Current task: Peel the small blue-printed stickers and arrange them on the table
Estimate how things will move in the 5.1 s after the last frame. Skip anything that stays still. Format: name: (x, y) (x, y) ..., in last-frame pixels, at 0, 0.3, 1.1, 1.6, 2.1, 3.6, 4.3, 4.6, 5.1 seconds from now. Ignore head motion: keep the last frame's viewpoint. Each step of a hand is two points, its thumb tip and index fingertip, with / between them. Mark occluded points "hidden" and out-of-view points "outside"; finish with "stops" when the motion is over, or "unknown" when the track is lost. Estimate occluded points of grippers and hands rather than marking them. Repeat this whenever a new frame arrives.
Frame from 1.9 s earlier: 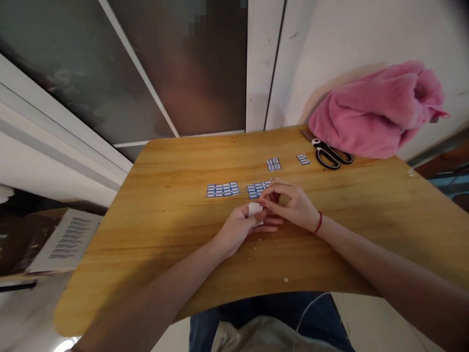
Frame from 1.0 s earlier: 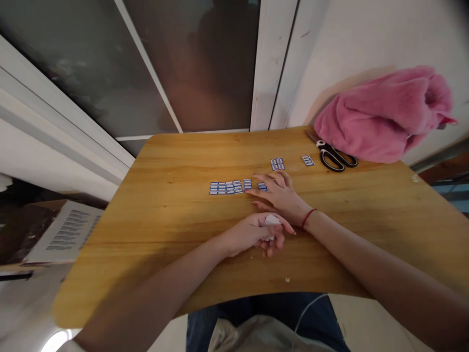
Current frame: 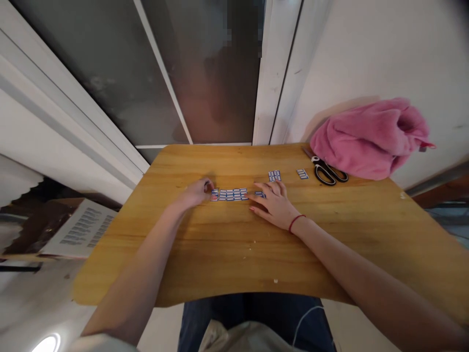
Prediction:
stack of white-backed sticker pieces: (207, 186) (206, 182) hidden hidden hidden hidden hidden hidden (230, 185)
blue-printed sticker piece: (215, 195) (219, 197) (220, 197) (209, 200) (192, 194) hidden hidden hidden hidden
blue-printed sticker piece: (223, 196) (223, 195) (224, 194) (214, 200) (212, 200) hidden hidden hidden hidden
left hand: (215, 196)/(212, 192) (216, 190)/(215, 191) (220, 195)/(214, 194) (206, 193)/(203, 194) (196, 191)/(190, 190) (234, 193)/(232, 188) (238, 195)/(235, 191) (240, 196)/(240, 191) (244, 195)/(239, 192)
right hand: (251, 207)/(247, 196) (251, 208)/(246, 196) (251, 208)/(245, 196) (251, 207)/(245, 195) (250, 207)/(245, 195) (251, 207)/(245, 197) (251, 206)/(246, 197) (266, 188)/(257, 184) (252, 201)/(254, 189)

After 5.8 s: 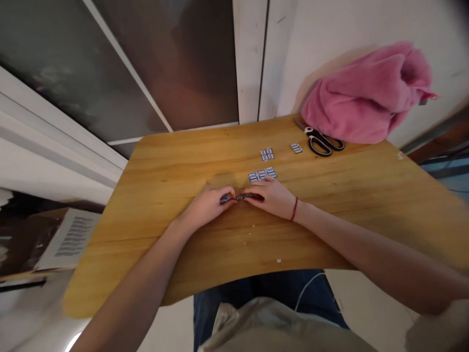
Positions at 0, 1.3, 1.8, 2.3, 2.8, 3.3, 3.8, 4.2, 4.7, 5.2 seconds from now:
stack of white-backed sticker pieces: (226, 198) (234, 199) (219, 186) (227, 194) (229, 194) (237, 206) (238, 208) (242, 207) stops
blue-printed sticker piece: (242, 197) (241, 198) (273, 157) (284, 151) (281, 146) (247, 204) stops
left hand: (236, 201)/(233, 200) (240, 201)/(239, 199) (232, 184)/(233, 178) (240, 192)/(238, 175) (240, 192)/(240, 178) (245, 206)/(243, 205) (243, 209)/(243, 203) (245, 208)/(244, 204) stops
right hand: (244, 198)/(242, 196) (245, 199)/(245, 196) (275, 154)/(274, 157) (286, 148)/(283, 148) (285, 143)/(283, 143) (250, 207)/(246, 199) (253, 210)/(250, 204) (252, 209)/(251, 205) (254, 207)/(252, 204) (255, 205)/(254, 205)

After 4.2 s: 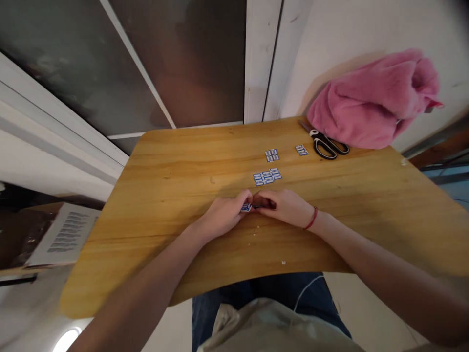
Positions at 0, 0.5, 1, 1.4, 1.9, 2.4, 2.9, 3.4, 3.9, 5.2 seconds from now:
stack of white-backed sticker pieces: (246, 207) (248, 206) (248, 207) (239, 198) (240, 199) (241, 200) (230, 185) (236, 190) (237, 194) (224, 188)
blue-printed sticker piece: (254, 206) (255, 206) (255, 206) (306, 160) (310, 161) (309, 161) (306, 157) (312, 161) stops
blue-printed sticker piece: hidden hidden hidden hidden hidden hidden hidden hidden (256, 189) (249, 180)
left hand: (249, 208)/(249, 204) (250, 209)/(250, 203) (252, 210)/(251, 203) (253, 202)/(244, 196) (255, 205)/(246, 198) (255, 205)/(245, 197) (233, 185)/(242, 178) (248, 190)/(253, 185) (250, 189)/(254, 188) (226, 179)/(235, 181)
right hand: (257, 210)/(256, 205) (259, 208)/(257, 205) (260, 206)/(259, 206) (307, 159)/(306, 161) (313, 163)/(311, 161) (312, 164)/(310, 162) (309, 155)/(303, 151) (254, 191)/(249, 183) (260, 188)/(259, 188) (261, 190)/(252, 182)

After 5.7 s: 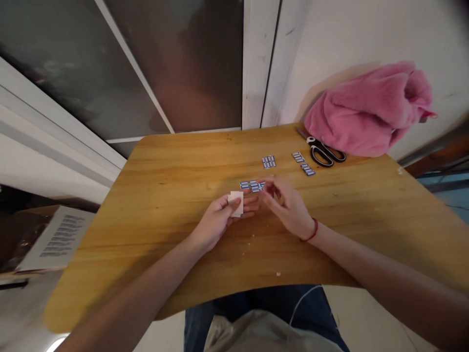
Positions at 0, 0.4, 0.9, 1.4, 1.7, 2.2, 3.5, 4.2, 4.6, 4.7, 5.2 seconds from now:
stack of white-backed sticker pieces: (236, 203) (240, 210) (239, 209) (236, 210) (234, 207) (230, 205) (243, 210) (239, 205) (235, 202) (235, 200) (239, 204)
small blue-printed sticker piece: hidden hidden hidden (251, 202) (265, 169) (256, 160) (257, 164) stops
left hand: (244, 197)/(251, 192) (255, 209)/(255, 207) (253, 206)/(248, 205) (249, 201)/(247, 204) (246, 198)/(243, 200) (243, 195)/(243, 197) (258, 210)/(252, 205) (251, 202)/(254, 200) (242, 197)/(249, 190) (240, 197)/(248, 188) (250, 203)/(250, 197)
right hand: (263, 192)/(258, 184) (252, 204)/(252, 204) (249, 211)/(253, 209) (257, 196)/(257, 196) (269, 164)/(272, 166) (262, 162)/(261, 161) (251, 204)/(252, 206) (257, 162)/(256, 163) (256, 166)/(253, 169) (257, 166)/(252, 166) (252, 199)/(248, 193)

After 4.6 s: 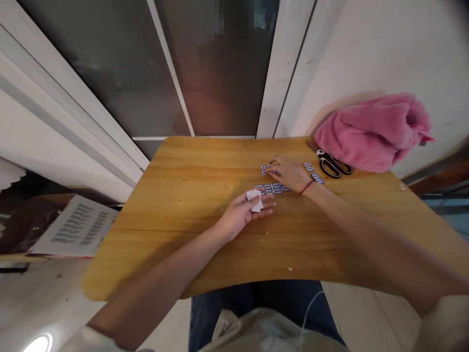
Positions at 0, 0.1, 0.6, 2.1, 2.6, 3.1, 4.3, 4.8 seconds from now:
stack of white-backed sticker pieces: (254, 200) (254, 199) (258, 202) (250, 200) (244, 192) (250, 197) (257, 203) (259, 206)
small blue-printed sticker piece: hidden hidden hidden (263, 197) (269, 177) (260, 171) stops
left hand: (262, 196)/(266, 191) (259, 196)/(266, 189) (268, 201)/(268, 197) (260, 196)/(259, 195) (252, 190)/(248, 187) (255, 193)/(253, 189) (266, 204)/(263, 202) (269, 209)/(269, 203)
right hand: (269, 172)/(266, 174) (271, 172)/(266, 171) (270, 199)/(265, 194) (273, 203)/(266, 204) (270, 177)/(265, 177) (261, 174)/(259, 176) (268, 204)/(267, 205) (267, 206)/(265, 204)

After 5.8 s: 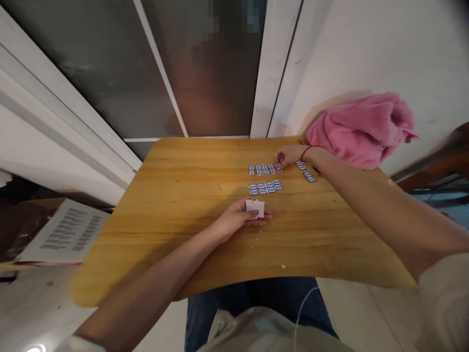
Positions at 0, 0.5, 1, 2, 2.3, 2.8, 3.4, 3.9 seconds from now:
right hand: (278, 171)/(277, 166) (279, 171)/(278, 167) (271, 172)/(270, 163) (271, 173)/(271, 169) (273, 173)/(275, 171) (267, 173)/(263, 165) (265, 177)/(266, 170) (263, 172)/(262, 164)

